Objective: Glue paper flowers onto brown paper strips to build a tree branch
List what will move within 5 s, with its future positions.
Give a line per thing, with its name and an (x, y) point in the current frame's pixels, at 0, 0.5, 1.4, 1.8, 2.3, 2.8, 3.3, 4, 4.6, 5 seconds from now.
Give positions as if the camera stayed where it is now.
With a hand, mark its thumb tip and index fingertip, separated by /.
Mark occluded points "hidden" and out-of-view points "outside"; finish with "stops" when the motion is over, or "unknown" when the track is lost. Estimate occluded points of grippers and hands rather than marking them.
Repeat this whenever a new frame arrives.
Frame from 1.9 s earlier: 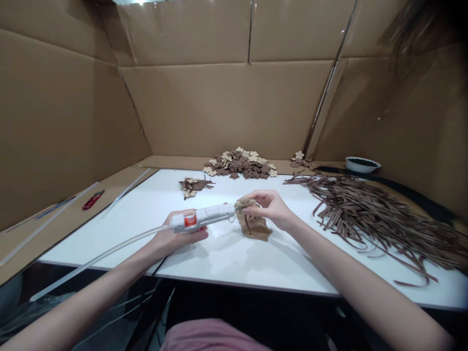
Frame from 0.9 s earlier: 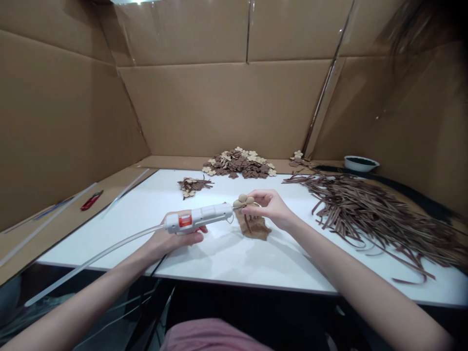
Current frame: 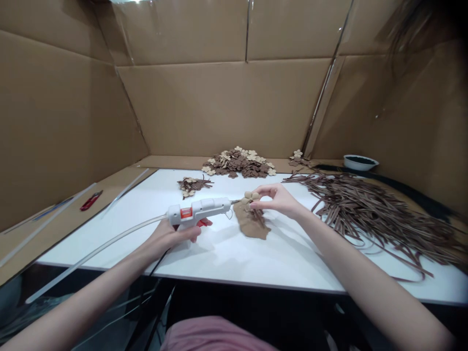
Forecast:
white hot glue gun: (195, 211) (211, 209) (212, 212) stops
beige paper flower with brown strip stem: (252, 197) (269, 190) (270, 191) (273, 190) (268, 186) (265, 188) (269, 190) (268, 189) (270, 195) (269, 198)
left hand: (203, 229)/(205, 226) (214, 222)/(215, 221) (209, 227)/(209, 221) (196, 211)/(203, 201) (220, 209)/(225, 205) (220, 204)/(221, 201) (221, 197)/(217, 198) (220, 190)/(215, 191) (214, 195)/(221, 198) (221, 203)/(234, 200)
right hand: (249, 208)/(250, 204) (268, 197)/(271, 193) (268, 198)/(271, 194) (272, 196)/(275, 193) (268, 193)/(271, 189) (264, 194)/(266, 190) (269, 197)/(271, 194) (268, 194)/(270, 192) (269, 198)/(270, 197) (269, 200)/(270, 200)

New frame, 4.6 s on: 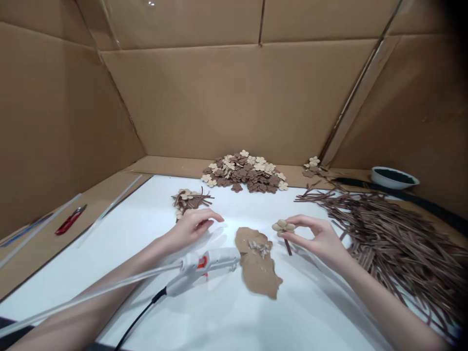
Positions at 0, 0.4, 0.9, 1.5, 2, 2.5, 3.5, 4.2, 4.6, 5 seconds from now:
beige paper flower with brown strip stem: (283, 228) (281, 231) (281, 232) (282, 232) (281, 232) (279, 231) (242, 213) (236, 213) stops
left hand: (213, 221)/(221, 223) (220, 230)/(236, 227) (217, 233)/(234, 233) (222, 224)/(232, 223) (241, 218)/(245, 211) (232, 222)/(233, 205) (225, 219)/(225, 210) (232, 219)/(228, 215) stops
right hand: (281, 234)/(282, 228) (281, 235)/(281, 232) (281, 237)/(281, 233) (282, 236)/(282, 232) (282, 237)/(282, 232) (277, 236)/(278, 232) (239, 227)/(243, 208) (232, 225)/(236, 203) stops

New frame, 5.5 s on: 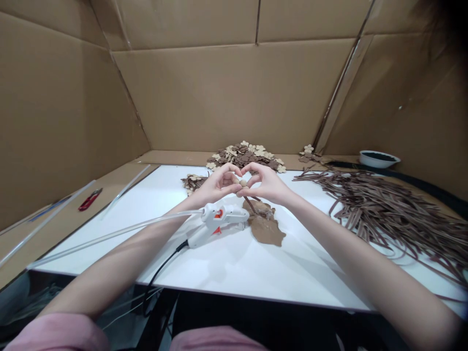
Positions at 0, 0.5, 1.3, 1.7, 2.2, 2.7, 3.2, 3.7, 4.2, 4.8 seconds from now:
beige paper flower with brown strip stem: (243, 183) (242, 183) (238, 184) (238, 188) (238, 188) (239, 192) (238, 192) (236, 191) (235, 184) (230, 179)
left hand: (242, 187)/(240, 176) (241, 185)/(236, 174) (237, 185)/(230, 172) (239, 188)/(233, 176) (238, 190)/(239, 178) (240, 190)/(245, 177) (239, 190)/(245, 179) (238, 189)/(247, 179) (233, 184)/(238, 167) (230, 180)/(232, 162)
right hand: (240, 196)/(242, 178) (241, 200)/(242, 183) (242, 200)/(244, 184) (245, 200)/(245, 185) (245, 186)/(247, 180) (247, 185)/(244, 172) (248, 183)/(245, 172) (248, 180)/(255, 169) (247, 189)/(252, 175) (249, 190)/(246, 179)

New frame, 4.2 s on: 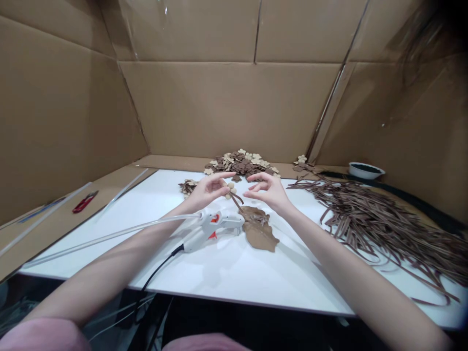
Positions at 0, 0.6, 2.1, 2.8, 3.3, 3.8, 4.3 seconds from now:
beige paper flower with brown strip stem: (231, 190) (227, 185) (221, 177) stops
left hand: (230, 189)/(234, 174) (227, 186)/(229, 169) (221, 178)/(219, 161) (220, 179)/(218, 161) stops
right hand: (243, 195)/(248, 182) (245, 197)/(242, 186) (244, 201)/(248, 193) (245, 205)/(249, 200) (244, 207)/(247, 197) (244, 211)/(243, 194) (246, 191)/(245, 187)

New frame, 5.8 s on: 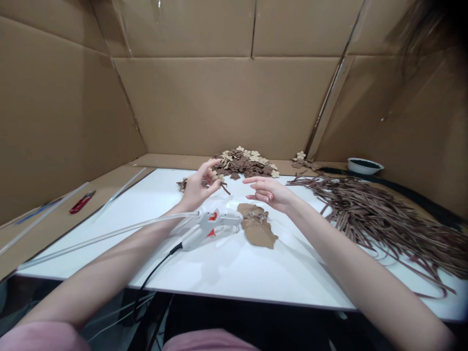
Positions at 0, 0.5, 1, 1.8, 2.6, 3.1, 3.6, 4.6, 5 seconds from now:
beige paper flower with brown strip stem: (219, 179) (219, 179) (220, 179) (220, 180) (221, 181) (227, 184) (237, 188) stops
left hand: (219, 182)/(219, 161) (219, 182)/(219, 161) (219, 182)/(219, 162) (219, 182)/(219, 162) (223, 183)/(221, 162) (230, 186)/(228, 166) (238, 190)/(237, 178) stops
right hand: (250, 187)/(243, 183) (252, 184)/(248, 179) (251, 186)/(248, 178) (251, 187)/(244, 178) (252, 194)/(245, 180) (242, 190)/(239, 177) (236, 195)/(235, 180) (237, 196)/(237, 177) (239, 195)/(238, 175)

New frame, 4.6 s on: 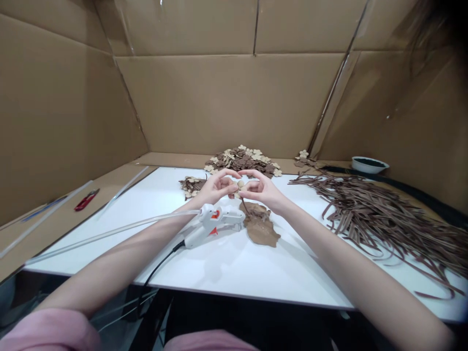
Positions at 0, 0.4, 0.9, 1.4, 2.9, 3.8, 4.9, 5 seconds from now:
left hand: (240, 187)/(239, 179) (238, 188)/(239, 178) (238, 191)/(236, 188) (236, 190)/(231, 190) (232, 182)/(227, 181) (230, 177)/(225, 176) stops
right hand: (239, 195)/(239, 175) (241, 193)/(240, 173) (239, 196)/(238, 175) (241, 195)/(238, 175) (239, 195)/(240, 180) (237, 200)/(236, 181) (244, 186)/(248, 172) (245, 185)/(249, 172)

